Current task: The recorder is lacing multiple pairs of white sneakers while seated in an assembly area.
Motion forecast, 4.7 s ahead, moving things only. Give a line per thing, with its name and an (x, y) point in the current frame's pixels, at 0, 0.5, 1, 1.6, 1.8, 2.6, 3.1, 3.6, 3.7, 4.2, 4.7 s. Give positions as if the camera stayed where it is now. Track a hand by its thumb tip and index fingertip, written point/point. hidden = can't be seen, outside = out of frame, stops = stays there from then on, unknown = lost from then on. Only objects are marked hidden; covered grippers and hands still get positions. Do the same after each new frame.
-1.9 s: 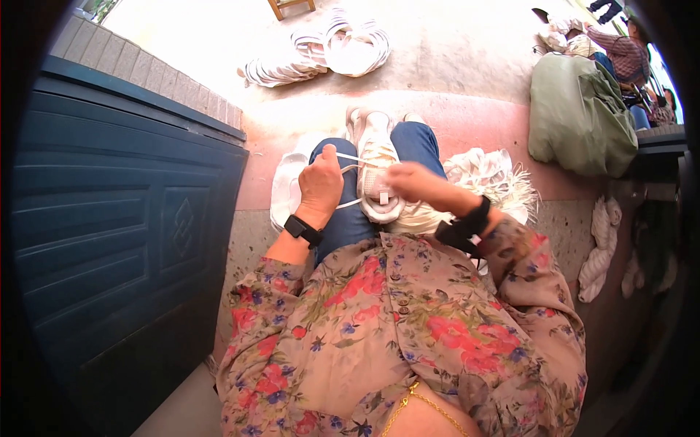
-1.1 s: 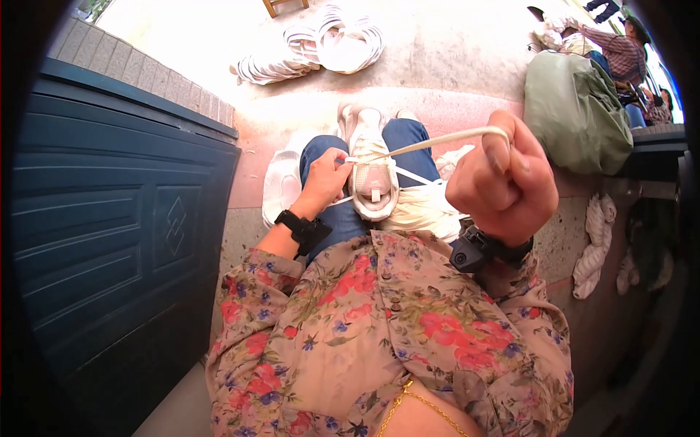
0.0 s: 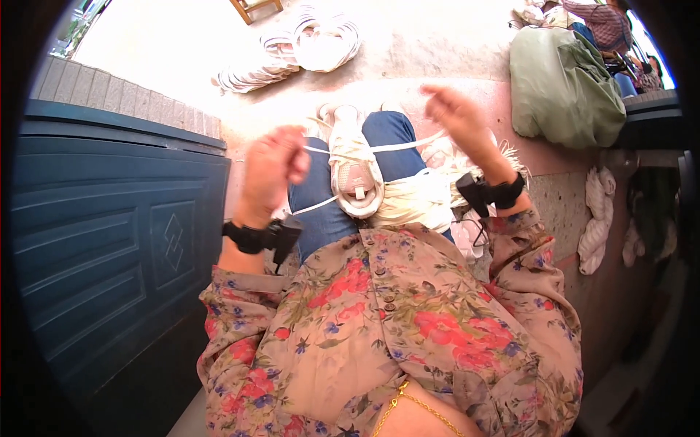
flat cream shoelace: (377, 150) (352, 156) (352, 157) (352, 158) (354, 158) (347, 158) (344, 148) (358, 153) stops
left hand: (291, 130)/(300, 134) (271, 153)/(279, 155) (321, 173)/(321, 177) (329, 175)/(329, 171) (334, 175)/(333, 173) (340, 186)/(339, 185) (351, 154)/(347, 158) (318, 128)/(318, 125) (282, 142)/(283, 140) (270, 205)/(260, 198) (260, 203)/(257, 207)
right hand: (430, 108)/(420, 101) (393, 163)/(395, 167) (381, 165)/(385, 167) (380, 167)/(388, 169) (379, 170)/(389, 171) (367, 183)/(371, 183) (358, 153)/(358, 150) (393, 120)/(392, 114) (414, 129)/(413, 122) (424, 178)/(417, 175) (417, 178)/(414, 178)

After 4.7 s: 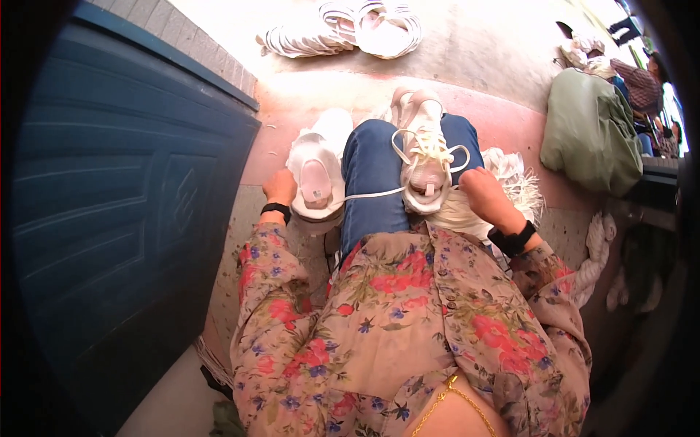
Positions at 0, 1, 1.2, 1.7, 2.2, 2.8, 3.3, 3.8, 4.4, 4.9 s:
white sneaker upper: (317, 173) (396, 137) (412, 144) (451, 154) (433, 154) (427, 153) (425, 154) (430, 163) (441, 169) (441, 169)
flat cream shoelace: (459, 186) (430, 142) (451, 158) (485, 187) (456, 189) (440, 179) (444, 146) (436, 158) (457, 172) (492, 131)
left hand: (291, 174)/(286, 178) (337, 102)/(336, 118) (332, 156)/(339, 163) (353, 172)/(340, 189) (383, 151)/(369, 167) (374, 161)/(363, 179) (391, 165)/(373, 172) (391, 189)/(377, 194) (399, 222)/(404, 207) (444, 153)/(446, 166)
right hand: (470, 186)/(467, 185) (381, 154)/(372, 143) (406, 163)/(395, 147) (457, 188)/(452, 186) (445, 183)/(433, 189) (432, 169)/(422, 171) (416, 171)/(431, 149) (430, 166)/(430, 158) (456, 184)/(452, 192) (541, 110)/(524, 121)

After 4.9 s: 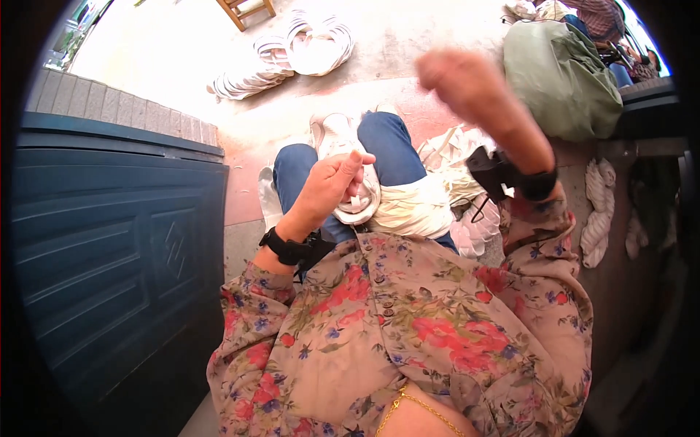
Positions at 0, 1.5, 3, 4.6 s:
flat cream shoelace: (392, 118) (360, 158) (353, 142) (342, 141)
left hand: (356, 156)/(371, 167) (352, 152)/(352, 155) (346, 149)/(339, 148) (340, 153)/(336, 145)
right hand: (422, 75)/(414, 95) (359, 139)/(352, 160) (366, 142)/(365, 137) (352, 141)/(346, 138)

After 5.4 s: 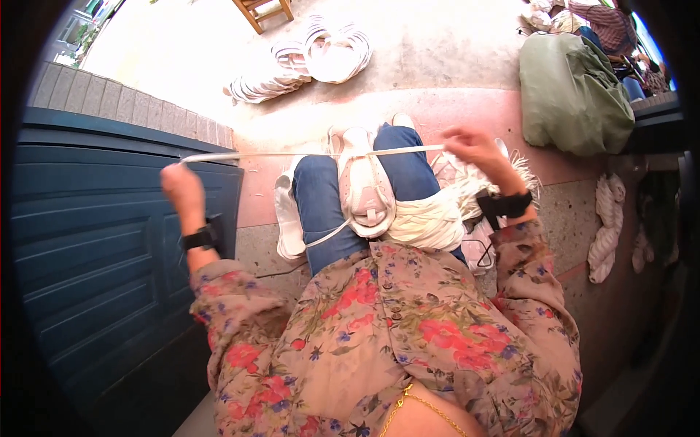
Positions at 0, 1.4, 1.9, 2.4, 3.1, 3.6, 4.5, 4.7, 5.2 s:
flat cream shoelace: (355, 154) (362, 159) (358, 156) (361, 156) (363, 157) (362, 158) (354, 158) (354, 157) (373, 158)
left hand: (190, 164)/(188, 169) (346, 176)/(345, 176) (337, 160)/(336, 158) (343, 159)/(344, 156) (352, 167)/(342, 162) (343, 164)/(341, 165) (347, 163)/(345, 166) (348, 163)/(345, 166) (366, 175)/(369, 167)
right hand: (445, 145)/(441, 138) (382, 168)/(381, 170) (385, 160)/(383, 159) (383, 162)/(381, 163) (384, 168)/(387, 166) (382, 164)/(376, 162) (358, 177)/(359, 172) (359, 167)/(362, 164) (379, 176)/(389, 180)

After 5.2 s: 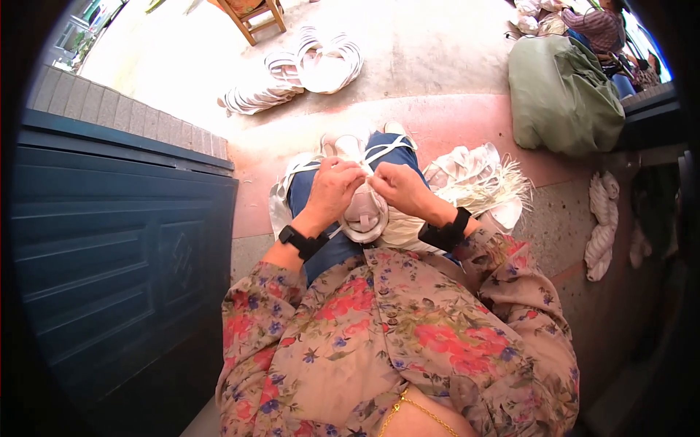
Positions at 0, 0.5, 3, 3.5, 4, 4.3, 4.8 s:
flat cream shoelace: (366, 165) (363, 161) (401, 77) (402, 71) (356, 159) (353, 167) (356, 166)
left hand: (360, 181)/(363, 174) (356, 170)/(356, 172) (374, 152)/(364, 149) (367, 148)/(367, 144) (139, 166)/(139, 180) (176, 188)/(176, 198) (335, 171)/(337, 173)
right hand: (372, 182)/(382, 186) (371, 160)/(360, 161) unknown

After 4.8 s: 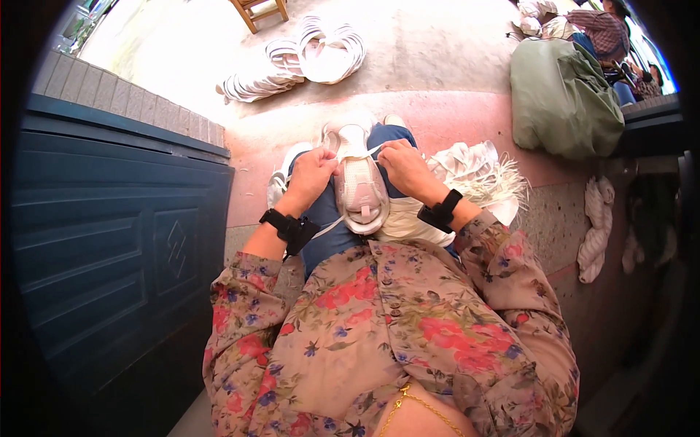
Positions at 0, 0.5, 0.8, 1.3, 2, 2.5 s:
flat cream shoelace: (357, 157) (354, 157) (355, 155) (359, 155) (366, 154) (350, 131)
left hand: (336, 162)/(337, 164) (332, 165)/(329, 167) (331, 166)/(330, 167) (348, 179)/(337, 173) (360, 157)/(355, 153) (359, 135)/(352, 128)
right hand: (384, 159)/(385, 162) (378, 165)/(378, 165) (377, 162)/(378, 164) (369, 172)/(383, 169) (374, 168)/(372, 166) (363, 157)/(358, 150)

